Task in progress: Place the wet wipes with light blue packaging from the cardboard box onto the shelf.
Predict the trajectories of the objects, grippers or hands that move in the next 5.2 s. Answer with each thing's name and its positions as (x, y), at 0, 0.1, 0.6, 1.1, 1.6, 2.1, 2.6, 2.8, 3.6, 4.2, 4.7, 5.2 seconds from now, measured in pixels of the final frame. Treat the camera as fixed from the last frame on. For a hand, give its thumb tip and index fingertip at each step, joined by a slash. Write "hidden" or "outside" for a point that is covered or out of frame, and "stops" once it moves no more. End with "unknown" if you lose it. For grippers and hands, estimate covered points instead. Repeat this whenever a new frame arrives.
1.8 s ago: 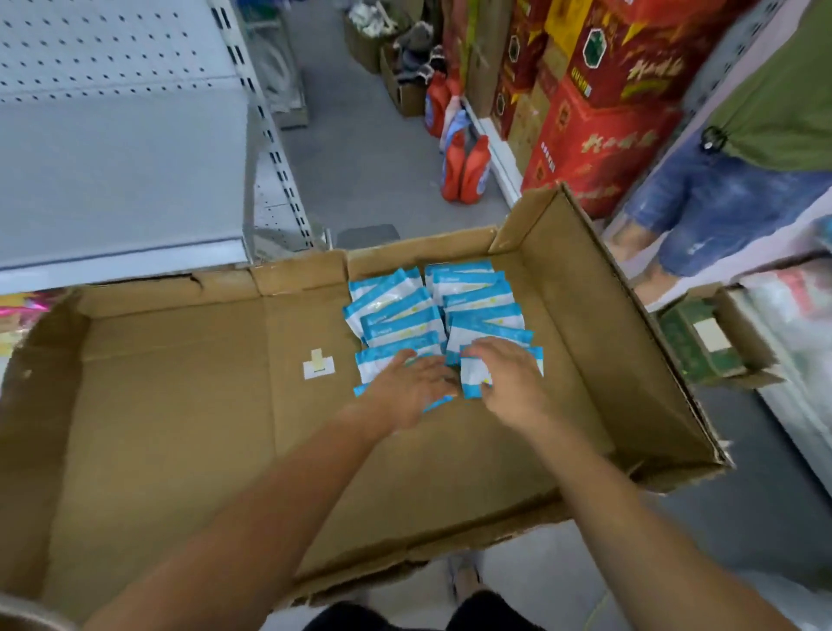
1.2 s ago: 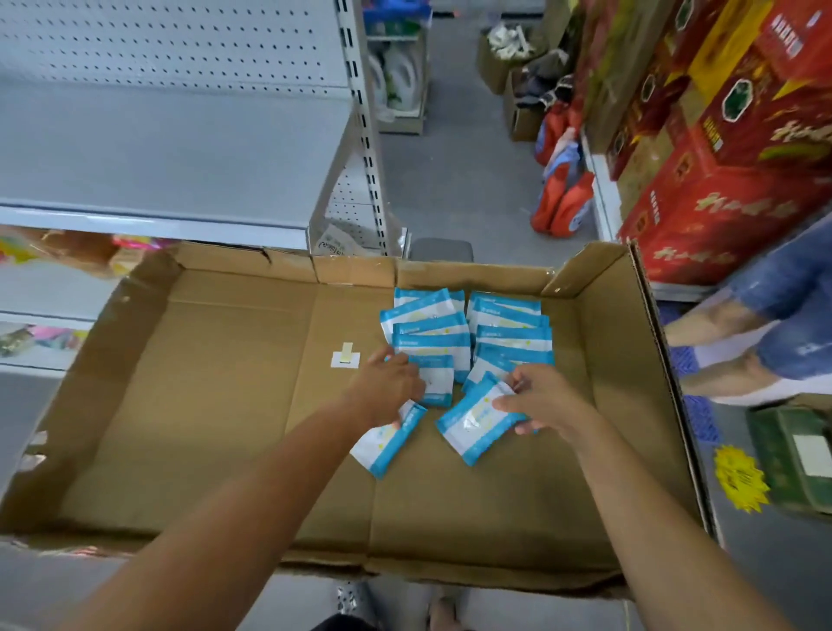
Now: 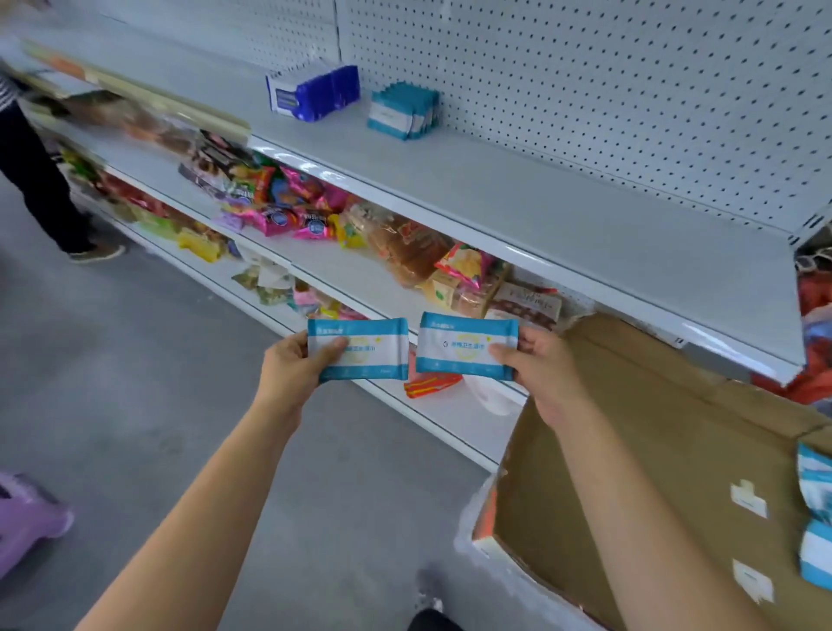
light blue wet wipes pack: (359, 349) (348, 327) (344, 205) (345, 125) (382, 118) (391, 116) stops
light blue wet wipes pack: (468, 345) (447, 321) (417, 199) (384, 128) (388, 102) hidden hidden hidden hidden hidden hidden hidden
left hand: (345, 338)/(339, 337) (334, 318)/(329, 316) (332, 194)/(332, 195) (337, 116)/(337, 115) (372, 109)/(372, 97) (386, 114)/(386, 87) (364, 112)/(356, 92) (357, 118)/(355, 99) (461, 315)/(487, 300) (693, 557)/(705, 524) (802, 544)/(831, 527) outside
right hand: (489, 350)/(493, 332) (469, 327)/(470, 310) (432, 208)/(437, 196) (392, 136)/(399, 124) (399, 119)/(421, 103) (389, 119)/(416, 85) (391, 111)/(429, 103) (387, 130)/(413, 112) (494, 337)/(532, 339) outside outside outside

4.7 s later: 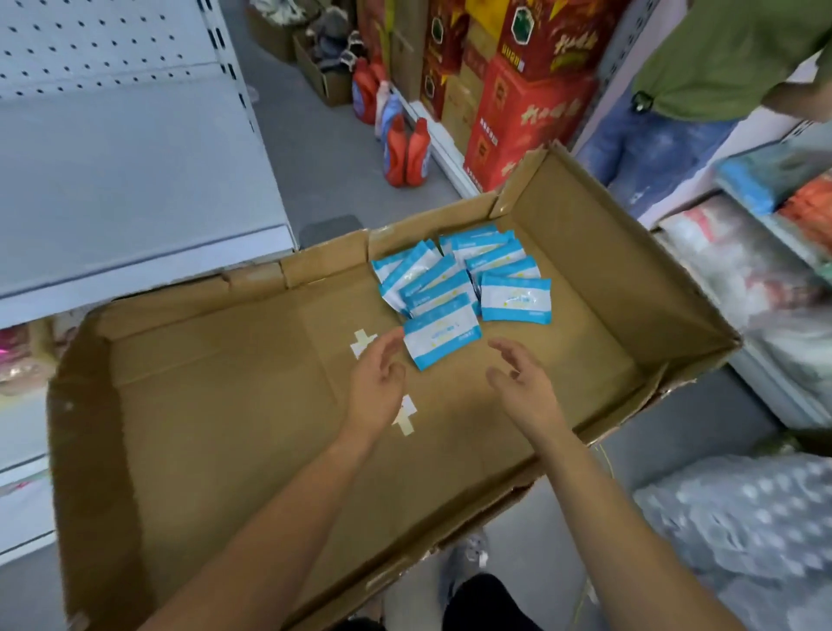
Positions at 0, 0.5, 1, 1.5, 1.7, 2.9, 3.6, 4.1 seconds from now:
light blue wet wipes pack: (442, 332) (455, 321) (437, 353) (306, 397) (150, 507) outside outside outside
light blue wet wipes pack: (515, 298) (518, 290) (538, 336) (416, 349) (302, 395) outside outside outside
left hand: (394, 370)/(400, 335) (450, 331)/(460, 296) (446, 339)/(414, 329) (295, 409)/(275, 405) (120, 534)/(107, 526) outside outside outside
right hand: (490, 369)/(489, 340) (506, 297)/(487, 271) (528, 322)/(524, 314) (421, 337)/(411, 328) (318, 380)/(314, 368) outside outside outside

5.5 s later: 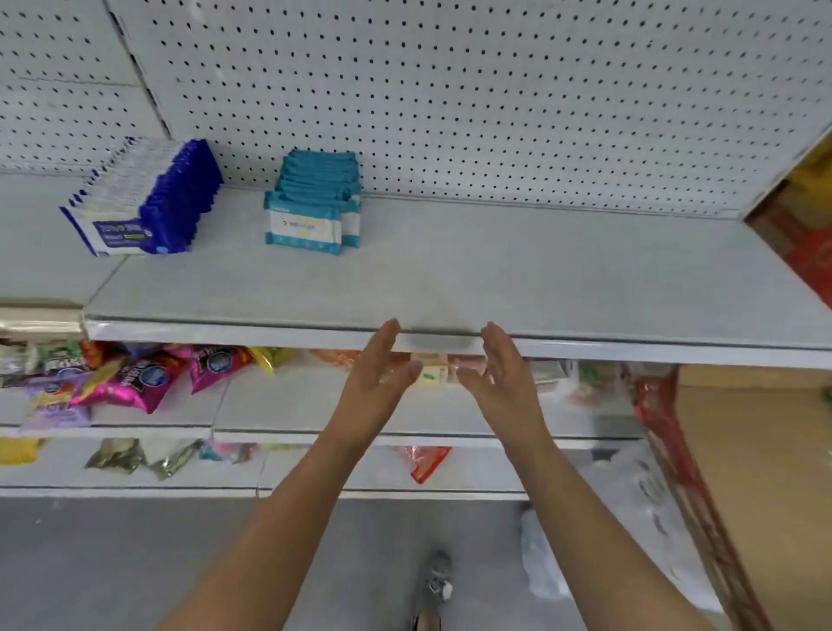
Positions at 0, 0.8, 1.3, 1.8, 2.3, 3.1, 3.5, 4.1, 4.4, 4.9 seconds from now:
light blue wet wipes pack: outside outside outside outside outside outside (715, 602) (513, 409) (483, 320) (451, 252)
light blue wet wipes pack: outside outside outside outside outside outside outside (617, 364) (569, 289) (514, 235)
left hand: (423, 356)/(401, 315) outside outside outside outside outside outside/(728, 628) (518, 422)/(507, 410) (481, 319)/(473, 308) (438, 242)/(437, 234)
right hand: (458, 370)/(483, 325) outside outside outside outside outside outside (643, 370)/(651, 351) (591, 296)/(594, 280) (531, 239)/(533, 226)

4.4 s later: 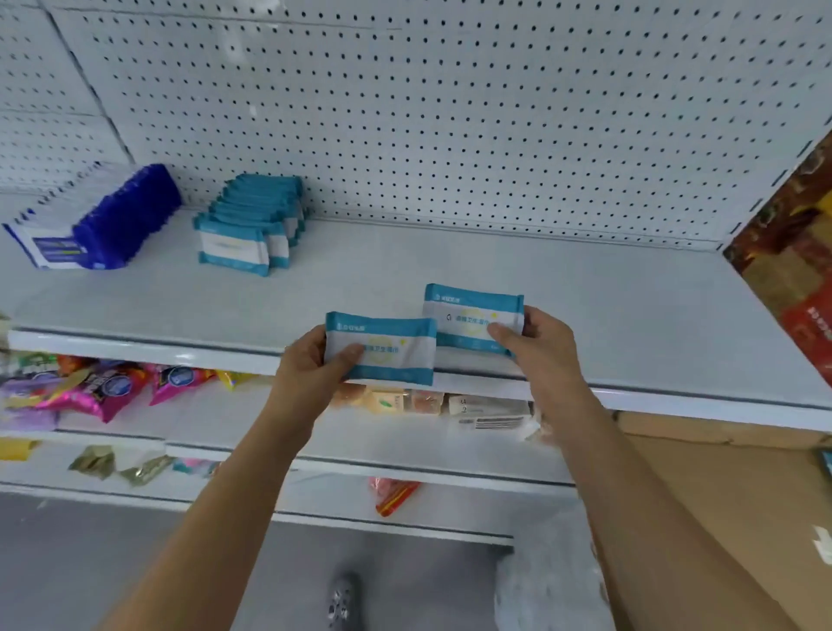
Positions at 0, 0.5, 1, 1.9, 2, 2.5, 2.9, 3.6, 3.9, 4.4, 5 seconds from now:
light blue wet wipes pack: (380, 347) (372, 274) (403, 254) (439, 215) stops
light blue wet wipes pack: (473, 319) (441, 259) (440, 214) (441, 193) (441, 193) (440, 193) (440, 193) hidden hidden hidden hidden
left hand: (358, 346)/(357, 334) (349, 265)/(351, 256) (386, 244)/(382, 236) (427, 209)/(408, 188) (428, 210)/(407, 193) (418, 225)/(395, 207) (429, 283)/(414, 255) outside outside outside outside
right hand: (491, 327)/(496, 310) (457, 265)/(458, 251) (456, 217)/(468, 212) (455, 221)/(469, 202) (459, 222)/(470, 201) (463, 236)/(476, 210) (486, 302)/(508, 269) outside outside outside outside

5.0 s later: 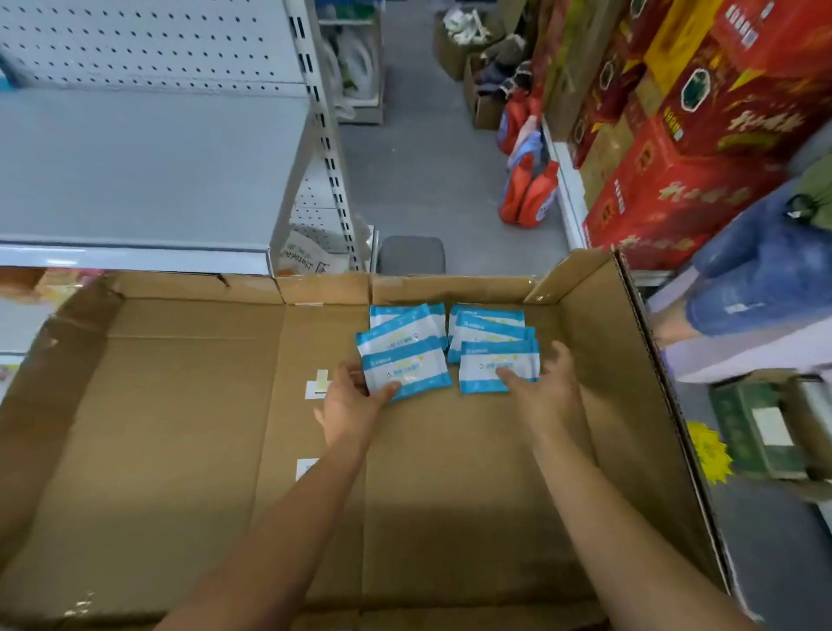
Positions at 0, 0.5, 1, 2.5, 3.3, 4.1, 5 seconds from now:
light blue wet wipes pack: (406, 370) (356, 369) (70, 449) outside outside outside outside
light blue wet wipes pack: (499, 366) (475, 369) (230, 401) outside outside outside outside
left hand: (397, 382)/(369, 370) (336, 381)/(329, 376) outside/(8, 458) outside outside outside outside
right hand: (499, 372)/(548, 344) (492, 369)/(497, 357) (246, 398)/(243, 385) outside outside outside outside

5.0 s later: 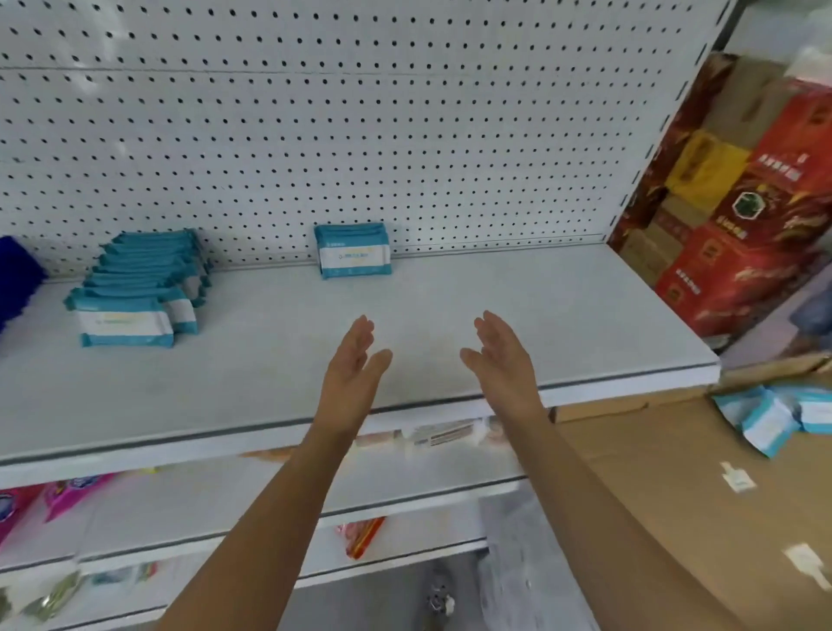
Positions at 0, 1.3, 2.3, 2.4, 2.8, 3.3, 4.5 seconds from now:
light blue wet wipes pack: (770, 424) (770, 424) (791, 465) (798, 466) (786, 466) (732, 529) (285, 486)
light blue wet wipes pack: (815, 411) (815, 411) (805, 418) (803, 419) (800, 413) (748, 445) (407, 403)
left hand: (387, 349)/(367, 316) outside/(824, 478) (808, 465)/(774, 429) (804, 464)/(796, 438) (798, 463)/(784, 455) (769, 536)/(731, 532) (267, 499)/(255, 490)
right hand: (463, 355)/(481, 316) outside outside outside outside (819, 450)/(812, 439) (437, 412)/(434, 393)

